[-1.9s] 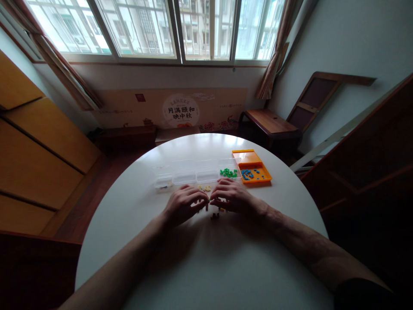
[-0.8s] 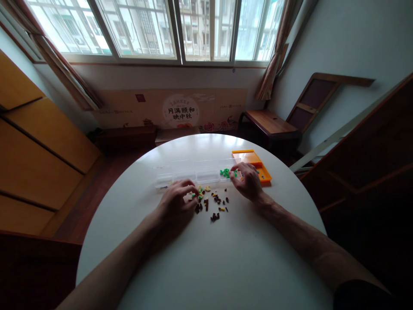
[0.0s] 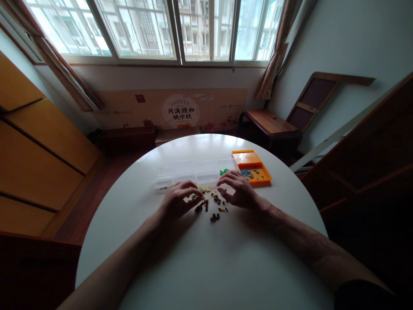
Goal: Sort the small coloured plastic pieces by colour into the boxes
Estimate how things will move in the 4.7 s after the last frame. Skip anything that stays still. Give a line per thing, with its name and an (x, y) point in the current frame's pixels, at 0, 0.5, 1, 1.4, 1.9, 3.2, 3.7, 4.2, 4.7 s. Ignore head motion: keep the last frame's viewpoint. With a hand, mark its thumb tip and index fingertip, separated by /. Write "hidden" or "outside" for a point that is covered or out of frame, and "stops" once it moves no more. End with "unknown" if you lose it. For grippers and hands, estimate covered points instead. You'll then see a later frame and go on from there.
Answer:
small green plastic piece: (203, 197) (209, 198) (231, 177) hidden hidden hidden hidden hidden hidden
small green plastic piece: hidden hidden hidden hidden hidden (197, 194) (208, 195) (211, 194) (229, 176)
left hand: (202, 197)/(201, 198) (207, 199)/(208, 198) (191, 196)/(192, 195) (196, 197)/(196, 197) (195, 196)/(196, 196) (195, 193)/(196, 195) (207, 196)/(205, 198) (205, 195)/(204, 197) (189, 198)/(190, 197)
right hand: (219, 189)/(218, 189) (212, 199)/(211, 200) (232, 172)/(232, 172) (225, 179)/(225, 180) (225, 181)/(224, 181) (222, 184)/(221, 185) (211, 202)/(212, 197) (214, 195)/(213, 196) (230, 176)/(229, 173)

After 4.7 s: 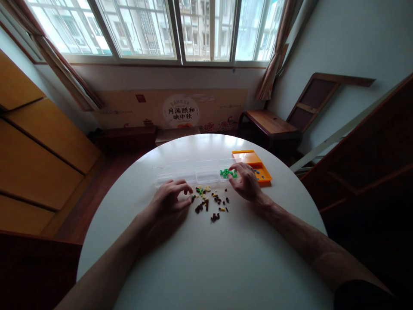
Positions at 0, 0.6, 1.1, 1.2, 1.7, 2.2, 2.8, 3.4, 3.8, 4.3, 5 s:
small green plastic piece: (193, 198) (195, 198) (198, 189) (203, 190) (210, 197) (216, 187) hidden hidden hidden hidden hidden
left hand: (189, 197)/(190, 196) (195, 198)/(195, 198) (199, 190)/(198, 191) (203, 192)/(202, 193) (209, 200)/(207, 198) (206, 196)/(206, 193) (196, 192)/(197, 191) (194, 193)/(196, 192) (198, 193)/(198, 192) (194, 194)/(198, 195) (200, 190)/(199, 192)
right hand: (230, 175)/(230, 173) (226, 180)/(223, 179) (221, 186)/(219, 186) (217, 193)/(215, 192) (213, 199)/(210, 197) (217, 188)/(217, 190) (228, 176)/(227, 176) (226, 178)/(225, 178) (225, 179)/(225, 179) (225, 179)/(224, 180) (221, 186)/(218, 182)

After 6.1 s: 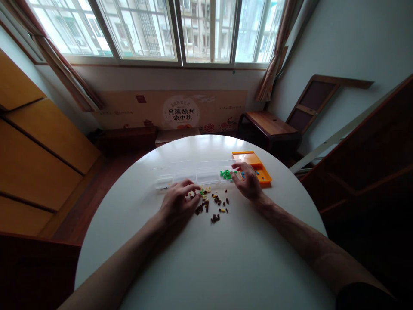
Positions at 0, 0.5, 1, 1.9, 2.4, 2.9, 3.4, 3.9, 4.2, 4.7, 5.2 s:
small green plastic piece: (201, 194) (202, 193) (208, 189) (216, 188) (229, 177) hidden hidden hidden hidden hidden hidden
small green plastic piece: hidden hidden hidden hidden hidden (202, 195) (211, 193) (212, 193) (217, 187) (231, 177) hidden
left hand: (198, 194)/(200, 192) (200, 194)/(200, 195) (206, 191)/(207, 192) (206, 191)/(207, 194) (200, 195)/(202, 194) (200, 195)/(200, 196) (210, 194)/(208, 196) (210, 194)/(210, 196) (205, 192)/(208, 192) (194, 196)/(197, 195) (196, 195)/(197, 197)
right hand: (232, 172)/(233, 169) (228, 179)/(225, 177) (216, 195)/(214, 191) (218, 190)/(216, 190) (229, 176)/(229, 174) (226, 181)/(224, 181) (213, 200)/(213, 195) (215, 195)/(214, 196) (218, 189)/(218, 190) (231, 173)/(231, 173) (228, 178)/(227, 178)

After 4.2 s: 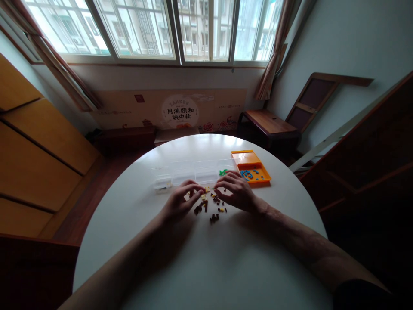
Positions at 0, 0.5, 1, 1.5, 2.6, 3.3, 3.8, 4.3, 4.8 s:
small green plastic piece: (215, 188) (229, 177) hidden hidden hidden hidden hidden hidden hidden
small green plastic piece: hidden hidden hidden hidden hidden hidden (198, 188) (208, 199) (217, 183)
left hand: (203, 193)/(205, 193) (192, 197)/(195, 195) (193, 196)/(195, 198) (200, 193)/(199, 195) (197, 192)/(200, 191) (197, 193)/(199, 194) (197, 188)/(197, 191) (207, 198)/(205, 198) (201, 194)/(202, 195)
right hand: (216, 190)/(216, 191) (229, 173)/(229, 173) (226, 178)/(225, 178) (219, 187)/(218, 186) (227, 174)/(228, 176) (228, 175)/(228, 175) (227, 177)/(225, 178) (211, 200)/(211, 198) (219, 184)/(219, 187)

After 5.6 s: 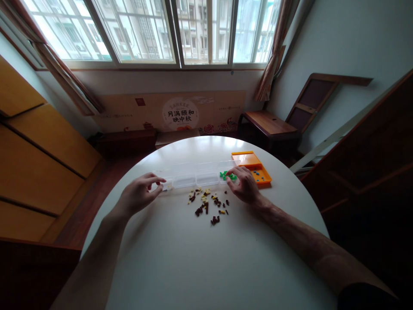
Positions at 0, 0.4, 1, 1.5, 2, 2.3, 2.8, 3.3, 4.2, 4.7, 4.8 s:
small white plastic piece: (188, 203) (188, 203) (188, 203) (185, 195) (161, 186) (161, 185) hidden hidden hidden hidden hidden
small yellow plastic piece: (222, 213) (222, 213) (222, 213) (222, 213) (222, 213) (220, 210) (217, 194) (212, 197) hidden hidden hidden
small yellow plastic piece: hidden hidden hidden hidden hidden hidden hidden hidden (206, 202) (193, 189) (177, 181)
left hand: (163, 186)/(165, 184) (165, 191)/(167, 188) (183, 202)/(183, 203) (182, 196)/(182, 199) (160, 186)/(159, 188) (160, 186)/(160, 187) (171, 184)/(171, 184) (206, 202)/(206, 202) (204, 205)/(204, 206) (191, 191)/(191, 193) (177, 182)/(175, 183)
right hand: (228, 178)/(228, 178) (226, 179)/(225, 181) (219, 194)/(217, 197) (219, 194)/(219, 197) (222, 220)/(223, 213) (223, 210)/(224, 212) (218, 197)/(218, 198) (215, 201)/(214, 200) (211, 204)/(212, 204) stops

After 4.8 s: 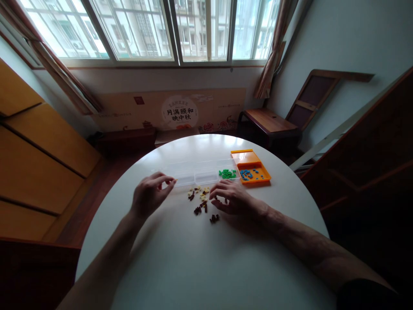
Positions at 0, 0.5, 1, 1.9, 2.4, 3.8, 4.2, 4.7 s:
small yellow plastic piece: (176, 180) (162, 185) stops
left hand: (175, 181)/(173, 183) (160, 177)/(159, 180) (202, 205)/(200, 206) (201, 205)/(200, 208) (199, 202)/(198, 204) (191, 193)/(190, 191) (207, 202)/(206, 199) (205, 200)/(204, 200)
right hand: (213, 203)/(211, 203) (215, 200)/(214, 202) (214, 200)/(213, 201) (214, 193)/(213, 195) (212, 197)/(212, 198) stops

